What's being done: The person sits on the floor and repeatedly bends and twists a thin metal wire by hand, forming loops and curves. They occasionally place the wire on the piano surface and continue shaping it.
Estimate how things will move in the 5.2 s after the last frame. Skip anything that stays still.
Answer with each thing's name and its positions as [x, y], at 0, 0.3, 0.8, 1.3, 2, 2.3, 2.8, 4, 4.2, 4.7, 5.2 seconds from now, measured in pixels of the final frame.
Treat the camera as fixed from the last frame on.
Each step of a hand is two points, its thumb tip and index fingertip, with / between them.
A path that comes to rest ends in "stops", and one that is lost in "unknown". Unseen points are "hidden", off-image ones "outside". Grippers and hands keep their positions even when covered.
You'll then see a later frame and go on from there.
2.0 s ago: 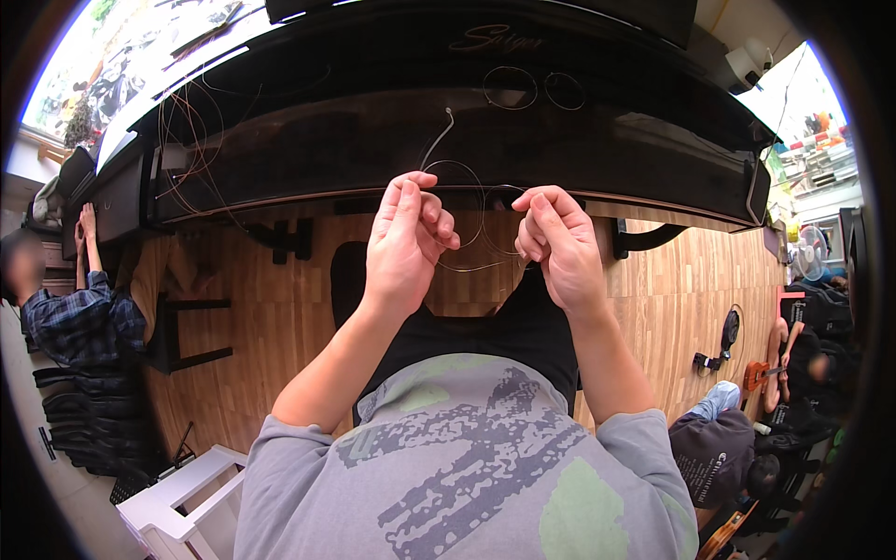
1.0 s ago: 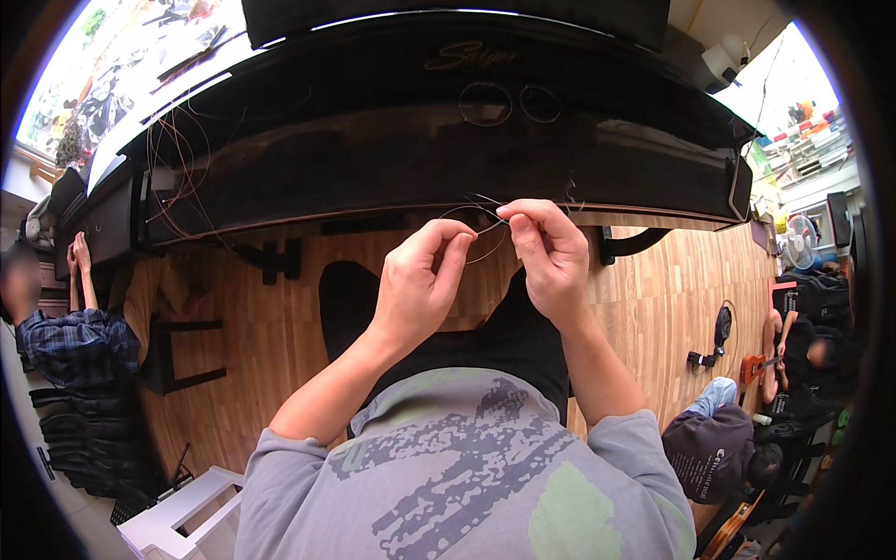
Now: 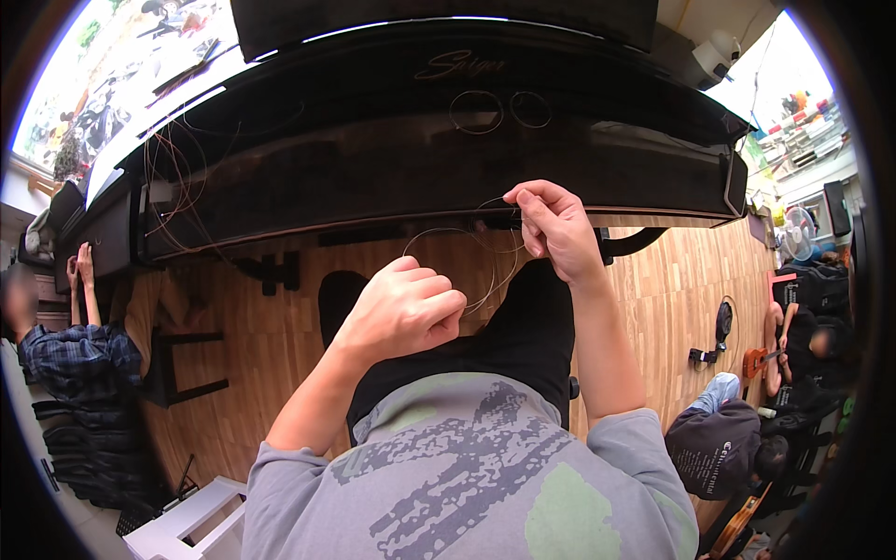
thin silver wire with curly end: [476, 249] [472, 251] [465, 231] [450, 225] [423, 229] [425, 227] [430, 232] [440, 263] [440, 277] [452, 268] [438, 219]
left hand: [443, 308]/[445, 310] [443, 303]/[441, 304] [394, 262]/[400, 262] [338, 225]/[351, 219] [381, 217]/[394, 217] [387, 215]/[397, 214] [392, 218]/[404, 215] [358, 230]/[355, 211] [369, 217]/[367, 200] [437, 246]/[434, 222] [374, 226]/[391, 196]
right hand: [523, 193]/[509, 199] [512, 203]/[500, 210] [538, 187]/[530, 199] [534, 192]/[525, 194] [452, 233]/[447, 222] [458, 227]/[451, 216] [464, 236]/[451, 238] [508, 200]/[488, 209] [465, 247]/[454, 247] [480, 227]/[465, 232] [536, 199]/[496, 202]

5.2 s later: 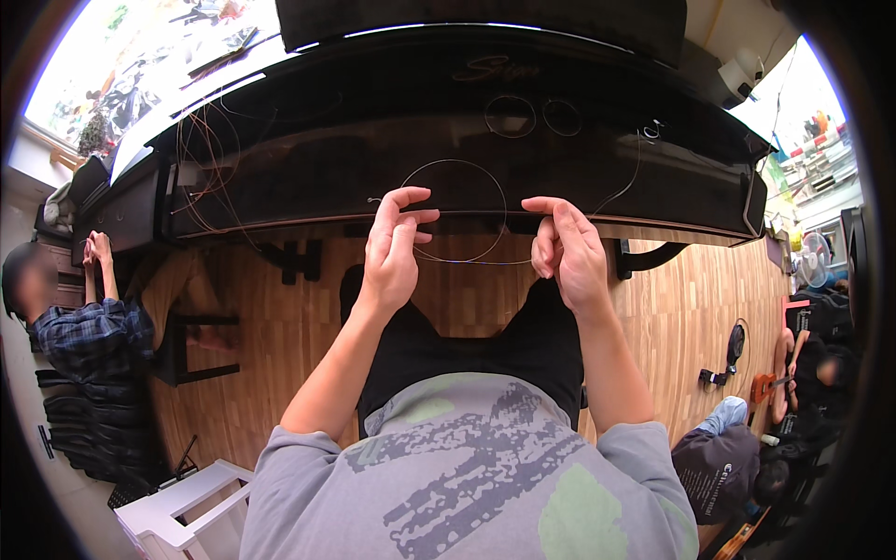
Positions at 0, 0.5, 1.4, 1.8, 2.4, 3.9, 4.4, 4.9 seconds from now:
thin silver wire with curly end: [469, 217] [474, 223] [481, 234] [486, 225] [490, 204] [509, 240] [497, 193] [481, 234]
left hand: [407, 219]/[425, 192] [415, 213]/[437, 186] [410, 200]/[430, 204] [413, 219]/[426, 235] [418, 211]/[432, 222] [511, 247]/[507, 221] [489, 292]/[482, 292] [440, 283]/[446, 236]
right hand: [564, 204]/[526, 204] [501, 307]/[485, 250] [549, 240]/[530, 220] [555, 223]/[543, 214] [565, 207]/[567, 176] [524, 230]/[515, 219] [552, 217]/[541, 209] [519, 256]/[507, 250]

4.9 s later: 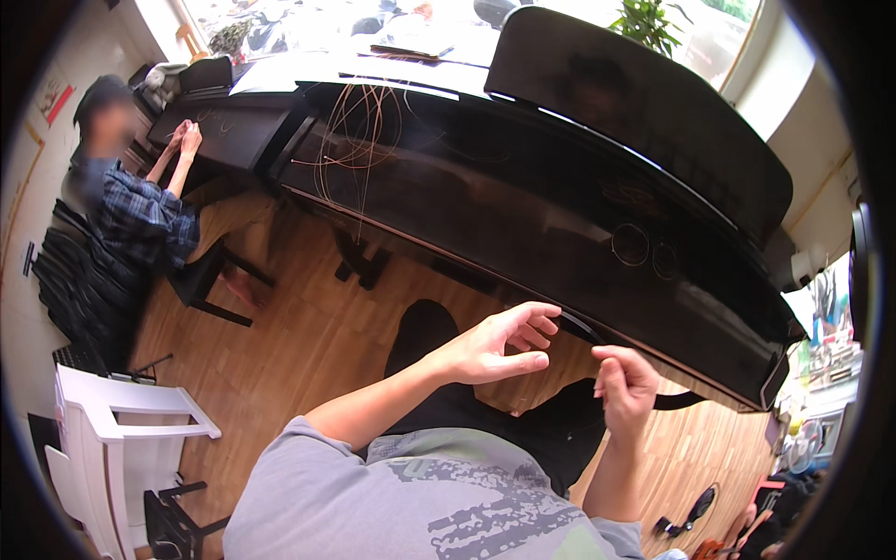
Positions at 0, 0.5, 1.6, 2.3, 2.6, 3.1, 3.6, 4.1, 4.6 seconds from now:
thin silver wire with curly end: [585, 330] [488, 275] [504, 272] [455, 119] [455, 105] [439, 107] [427, 103] [430, 123] [438, 142]
left hand: [547, 356]/[557, 320] [526, 310]/[531, 347] [440, 277]/[452, 291] [436, 111]/[445, 115] [428, 106]/[434, 110] [405, 94]/[404, 102] [401, 93]/[398, 96] [408, 132]/[405, 123] [590, 275]/[592, 266]
right hand: [606, 359]/[598, 351] [505, 403]/[506, 382] [560, 235]/[567, 240] [437, 22]/[444, 27] [460, 35]/[461, 41] [460, 44]/[461, 46] [439, 24]/[435, 24] [417, 122]/[407, 109] [622, 284]/[628, 271]

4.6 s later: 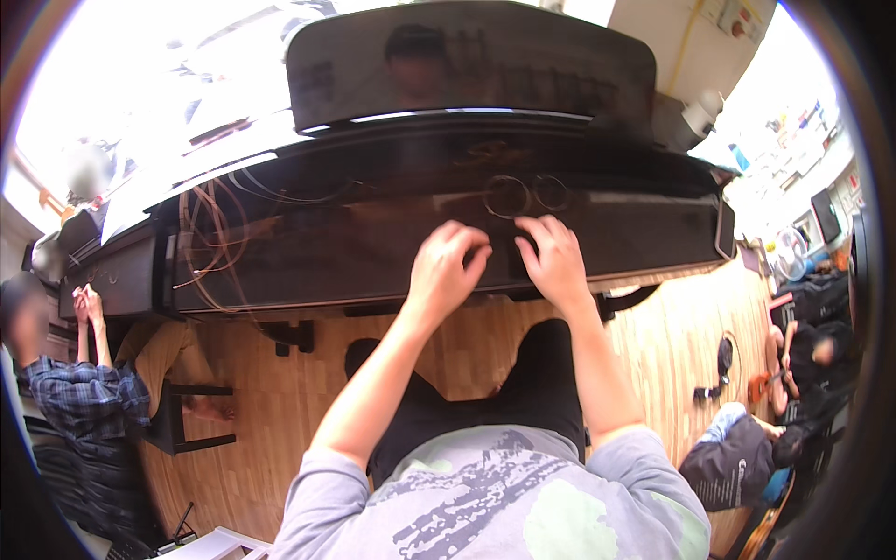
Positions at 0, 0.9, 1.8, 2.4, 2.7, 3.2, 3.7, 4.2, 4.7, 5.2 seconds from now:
coiled thin metal wire: [505, 196] [497, 234] [502, 246] [502, 248] [500, 247] [508, 240] [522, 227] [518, 228] [512, 217] [509, 217]
left hand: [485, 252]/[482, 242] [477, 222]/[473, 210] [493, 231]/[490, 218] [496, 234]/[491, 225] [487, 224]/[482, 220] [471, 218]/[472, 210] [503, 257]/[507, 250] [504, 254]/[504, 249] stops
right hand: [522, 242]/[522, 226] [511, 231]/[513, 235] [516, 233]/[525, 249] [514, 234]/[523, 247] [513, 234]/[521, 247] [525, 224]/[529, 242] [537, 217]/[536, 239] [537, 217]/[531, 240] [529, 237]/[526, 239] [524, 232]/[525, 230]

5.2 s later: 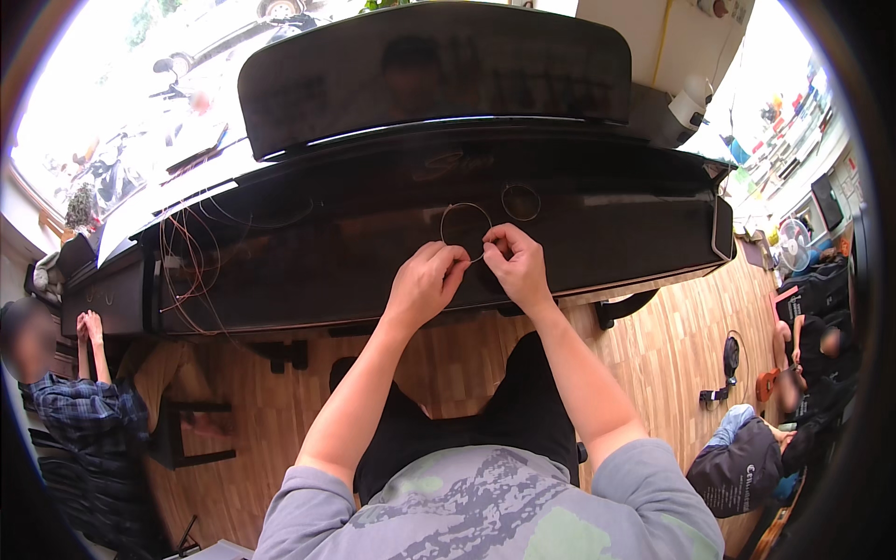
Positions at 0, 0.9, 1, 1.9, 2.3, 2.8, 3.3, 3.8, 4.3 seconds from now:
coiled thin metal wire: [466, 231] [453, 246] [452, 247] [454, 264] [456, 264] [453, 267] [454, 269] [457, 276] [452, 276]
left hand: [464, 265]/[462, 261] [460, 261]/[464, 228] [461, 264]/[464, 231] [447, 252]/[462, 241] [441, 240]/[458, 236] [462, 268]/[458, 233] [460, 258]/[457, 239] [460, 262]/[459, 249] [455, 261]/[453, 253]
right hand: [488, 245]/[490, 243] [481, 258]/[479, 251] [481, 258]/[480, 251] [478, 254]/[472, 249] [485, 261]/[475, 259] [477, 260]/[472, 253] [476, 255]/[472, 249] [478, 259]/[470, 254] [477, 262]/[467, 255]

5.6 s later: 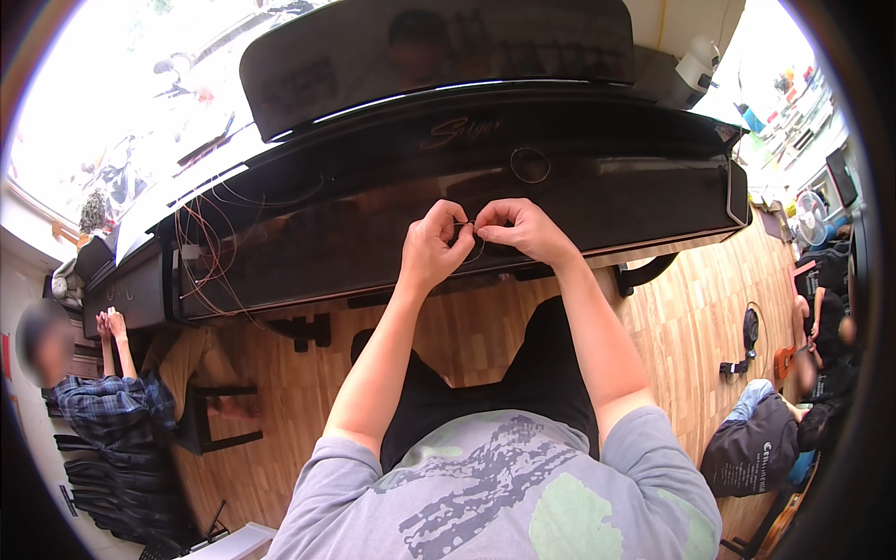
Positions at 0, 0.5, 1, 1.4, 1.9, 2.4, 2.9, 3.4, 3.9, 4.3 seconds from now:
coiled thin metal wire: [462, 241] [459, 238] [452, 208] [438, 210] [448, 216] [450, 212] [448, 214] [443, 206] [452, 206] [460, 211]
left hand: [466, 227]/[459, 223] [443, 212]/[451, 211] [433, 186]/[445, 201] [418, 185]/[429, 196] [435, 186]/[442, 192] [441, 194]/[450, 200] [429, 191]/[443, 199] [416, 187]/[430, 189] [424, 191]/[436, 191] [436, 194]/[445, 195]
right hand: [482, 232]/[479, 231] [483, 225]/[475, 221] [479, 190]/[473, 188] [474, 193]/[470, 191] [467, 210]/[463, 206] [465, 200]/[477, 184] [468, 216]/[457, 201] [469, 204]/[464, 184] [485, 192]/[474, 174] [475, 200]/[466, 188]

